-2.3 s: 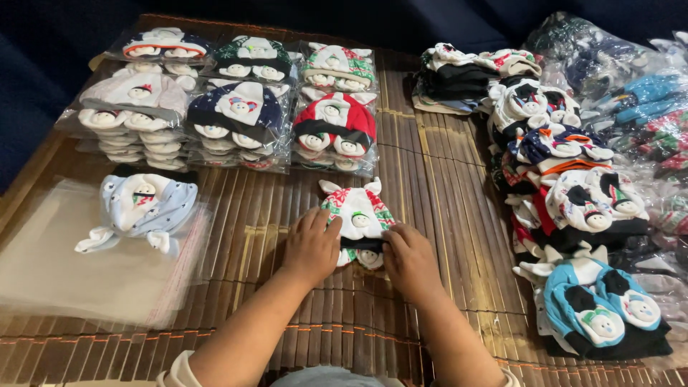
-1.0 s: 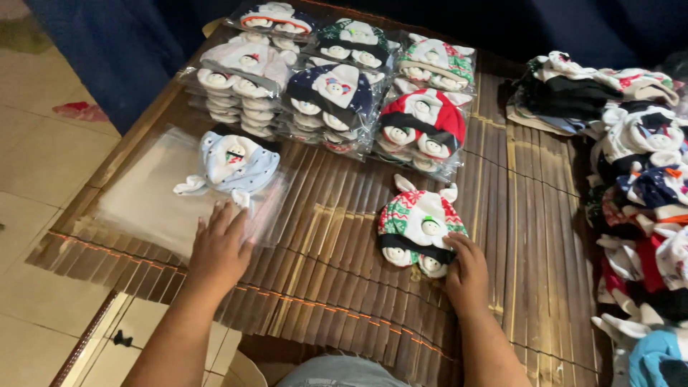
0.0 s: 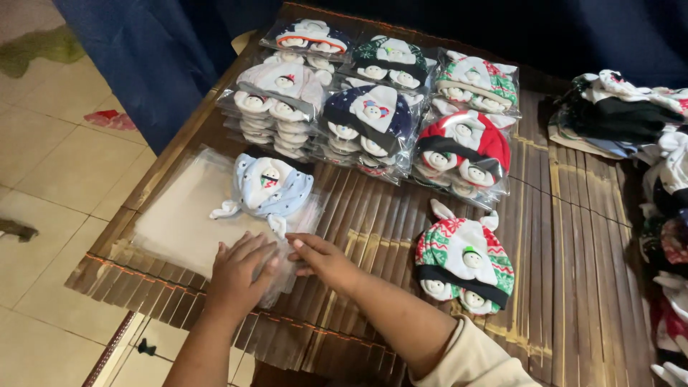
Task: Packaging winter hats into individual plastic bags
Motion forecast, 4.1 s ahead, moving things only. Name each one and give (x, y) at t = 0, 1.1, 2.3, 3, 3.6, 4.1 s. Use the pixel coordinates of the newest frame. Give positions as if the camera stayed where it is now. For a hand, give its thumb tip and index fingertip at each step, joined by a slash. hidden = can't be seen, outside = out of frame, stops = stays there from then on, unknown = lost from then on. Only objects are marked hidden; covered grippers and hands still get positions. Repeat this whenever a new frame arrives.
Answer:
red, green and white patterned baby hat with booties: (464, 261) (464, 261) (453, 247) (539, 301) (527, 295) (519, 284)
clear plastic bag: (220, 224) (337, 259) (373, 263) (391, 266) (395, 267) (395, 258)
left hand: (273, 263)/(276, 243) (299, 245)/(288, 208) (403, 284)/(405, 246) (444, 295)/(433, 277) (458, 316)/(459, 287) (455, 316)/(461, 288)
right hand: (300, 242)/(291, 233) (423, 272)/(414, 273) (478, 263)/(497, 262) (568, 312)/(590, 302) (552, 307)/(572, 296) (488, 321)/(501, 290)

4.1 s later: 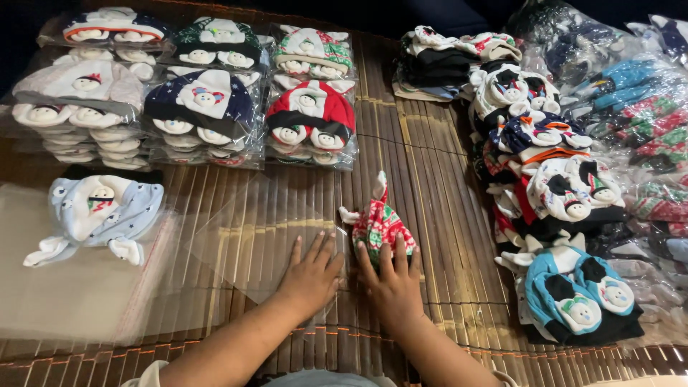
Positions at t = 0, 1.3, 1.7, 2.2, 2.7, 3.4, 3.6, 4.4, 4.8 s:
red, green and white patterned baby hat with booties: (384, 232) (397, 232) (378, 275) (358, 288) (362, 290) (368, 254) (369, 260) (357, 268) (368, 265)
clear plastic bag: (271, 245) (271, 230) (275, 229) (280, 232) (287, 231) (283, 225) (286, 225) (296, 231) (304, 230)
left hand: (340, 280)/(339, 253) (309, 261)/(314, 245) (307, 266)/(310, 241) (310, 266)/(316, 231) (312, 262)/(335, 234) (315, 262)/(315, 246) (328, 264)/(329, 247) (315, 281)/(320, 242) (334, 268)/(332, 232)
right hand: (363, 274)/(364, 243) (408, 285)/(401, 257) (410, 324)/(393, 301) (398, 332)/(375, 308) (401, 330)/(375, 302) (383, 298)/(374, 262) (381, 303)/(376, 265) (373, 313)/(371, 272) (380, 307)/(388, 269)

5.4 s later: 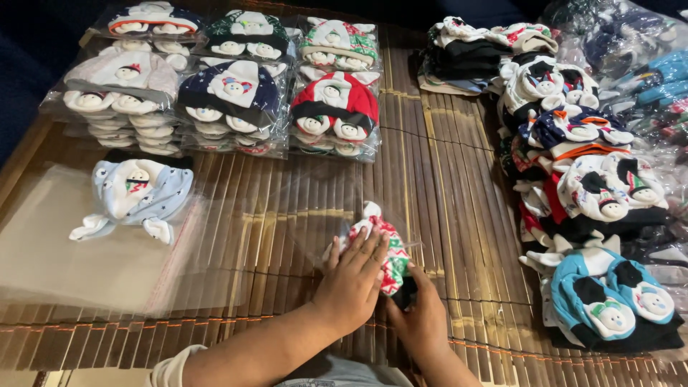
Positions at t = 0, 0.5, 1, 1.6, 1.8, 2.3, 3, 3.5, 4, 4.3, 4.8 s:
red, green and white patterned baby hat with booties: (383, 252) (378, 237) (372, 236) (371, 242) (369, 241) (362, 229) (361, 219) (360, 216) (357, 218) (361, 217) (370, 235)
clear plastic bag: (346, 226) (366, 238) (362, 236) (364, 238) (364, 239) (361, 236) (358, 232) (358, 232) (362, 236) (366, 236) (369, 257)
left hand: (377, 279)/(385, 237) (402, 301)/(414, 261) (402, 303)/(412, 265) (398, 307)/(412, 273) (398, 312)/(413, 279) (397, 313)/(411, 282) (395, 312)/(411, 283) (393, 315)/(409, 280) (324, 247)/(301, 213) (327, 246)/(305, 213) (317, 244)/(314, 212)
right hand: (391, 304)/(412, 267) (395, 293)/(411, 263) (384, 296)/(403, 265) (388, 309)/(387, 284) (378, 300)/(377, 263) (354, 271)/(349, 245) (365, 313)/(356, 286) (372, 324)/(354, 290) (442, 273)/(431, 277) (415, 229)/(417, 232) (425, 271)/(424, 275)

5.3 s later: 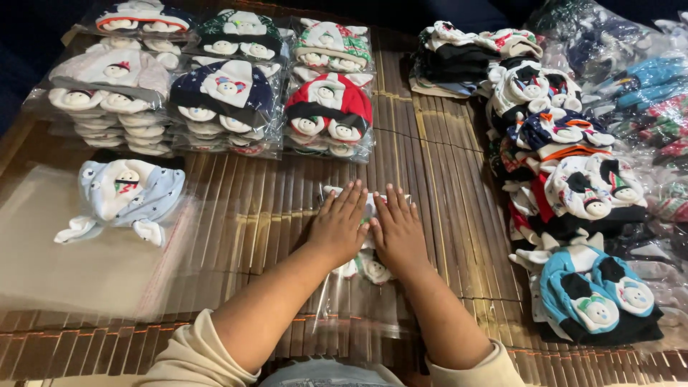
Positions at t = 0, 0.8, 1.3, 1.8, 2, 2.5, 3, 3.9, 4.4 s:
clear plastic bag: (363, 263) (363, 263) (363, 263) (362, 258) (364, 259) (364, 259) (365, 259) (366, 242) (371, 231)
left hand: (366, 226)/(366, 190) (363, 233)/(362, 197) (361, 223)/(356, 187) (311, 249)/(304, 253) (315, 263)/(309, 266) (309, 270)/(311, 270) (315, 274)/(314, 271) (312, 259)/(315, 259) (315, 247)/(317, 247)
right hand: (374, 221)/(376, 195) (370, 227)/(369, 201) (373, 226)/(391, 194) (415, 267)/(415, 267) (413, 278)/(412, 279) (413, 284)/(413, 283) (412, 287)/(412, 284) (419, 276)/(418, 275) (424, 265)/(424, 263)

